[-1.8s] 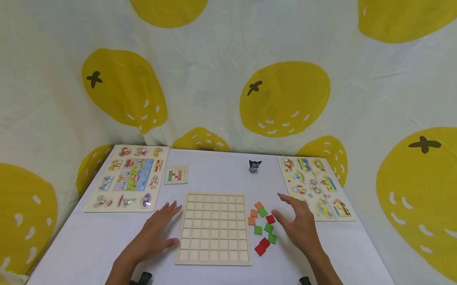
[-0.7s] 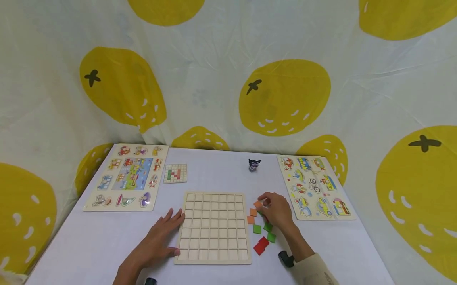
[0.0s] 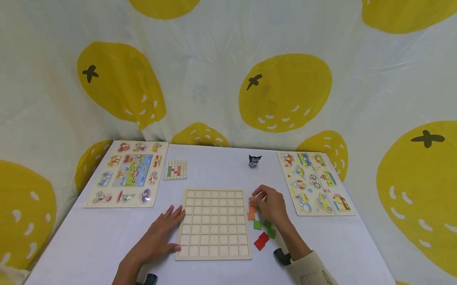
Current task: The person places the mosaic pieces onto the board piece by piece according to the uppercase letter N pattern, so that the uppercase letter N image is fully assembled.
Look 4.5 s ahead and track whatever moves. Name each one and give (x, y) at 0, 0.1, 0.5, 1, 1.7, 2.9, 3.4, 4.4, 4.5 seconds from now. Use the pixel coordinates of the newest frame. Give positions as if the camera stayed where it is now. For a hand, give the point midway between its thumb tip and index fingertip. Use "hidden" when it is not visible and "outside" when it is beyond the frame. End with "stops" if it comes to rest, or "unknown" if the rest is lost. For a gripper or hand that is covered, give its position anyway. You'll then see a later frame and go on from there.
orange square tile: (253, 201) (249, 201) (234, 205) (225, 208) stops
orange square tile: (252, 209) (252, 209) hidden hidden hidden (252, 208) (251, 208) (234, 214) (232, 216)
right hand: (256, 198) (253, 199) (240, 205) (230, 207) (230, 208) (256, 208) (255, 209) (240, 214) (238, 215)

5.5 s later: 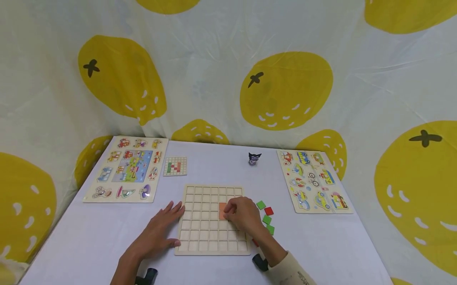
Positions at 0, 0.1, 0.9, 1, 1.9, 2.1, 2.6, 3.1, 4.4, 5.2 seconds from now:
orange square tile: hidden hidden (250, 213) (250, 213) (251, 213) (251, 212) (239, 213) (226, 221) (222, 225) (222, 225)
right hand: (229, 216) (229, 216) (251, 212) (253, 213) (253, 213) (254, 212) (245, 213) (233, 221) (237, 219) (267, 219)

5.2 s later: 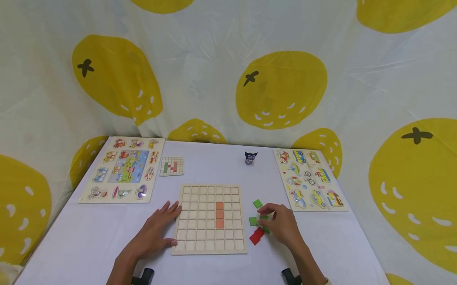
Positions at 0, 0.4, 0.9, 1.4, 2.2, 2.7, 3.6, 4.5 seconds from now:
red square tile: (265, 209) (265, 209) (265, 209) (259, 211) (225, 228) (220, 234) stops
right hand: (263, 218) (272, 210) (271, 210) (263, 210) (231, 227) (227, 233) (249, 225) (257, 241)

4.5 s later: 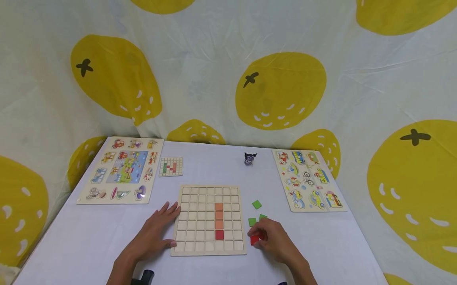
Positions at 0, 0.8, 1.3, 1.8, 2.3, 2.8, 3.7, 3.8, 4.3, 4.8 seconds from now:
red square tile: (255, 239) (234, 234) (220, 229) (213, 225) stops
red square tile: (261, 234) (261, 234) (261, 234) (261, 234) (261, 234) (261, 234) (260, 234) (260, 235) (259, 239) (248, 237)
right hand: (257, 242) (241, 233) (226, 230) (218, 225) (215, 224) (231, 220) (266, 236) (264, 236) (263, 244) (251, 239)

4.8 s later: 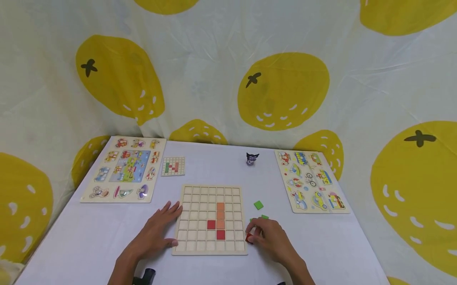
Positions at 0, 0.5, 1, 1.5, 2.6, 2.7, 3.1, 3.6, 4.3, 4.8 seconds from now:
red square tile: (249, 237) (228, 233) (215, 221) (205, 214) stops
green square tile: (258, 205) (258, 205) (258, 205) (258, 205) (258, 205) (258, 205) (258, 205) (258, 205) (250, 205) (226, 206)
right hand: (252, 239) (232, 235) (220, 221) (210, 213) (216, 209) (222, 207) (248, 201) (262, 205) (254, 204) (232, 204)

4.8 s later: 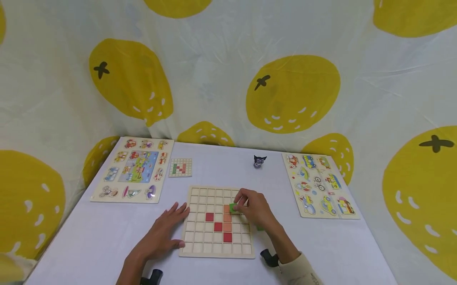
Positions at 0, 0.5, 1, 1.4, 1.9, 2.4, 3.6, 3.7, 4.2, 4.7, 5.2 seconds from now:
green square tile: (233, 208) (214, 208) (206, 207) (201, 207) stops
green square tile: (262, 225) (262, 225) (262, 225) (262, 225) (262, 225) hidden (259, 226) (257, 223) (235, 219) (216, 218) (206, 216)
right hand: (239, 207) (220, 207) (211, 207) (208, 206) (209, 209) (236, 215) (263, 227) (261, 225) (241, 219) (222, 217) (211, 215)

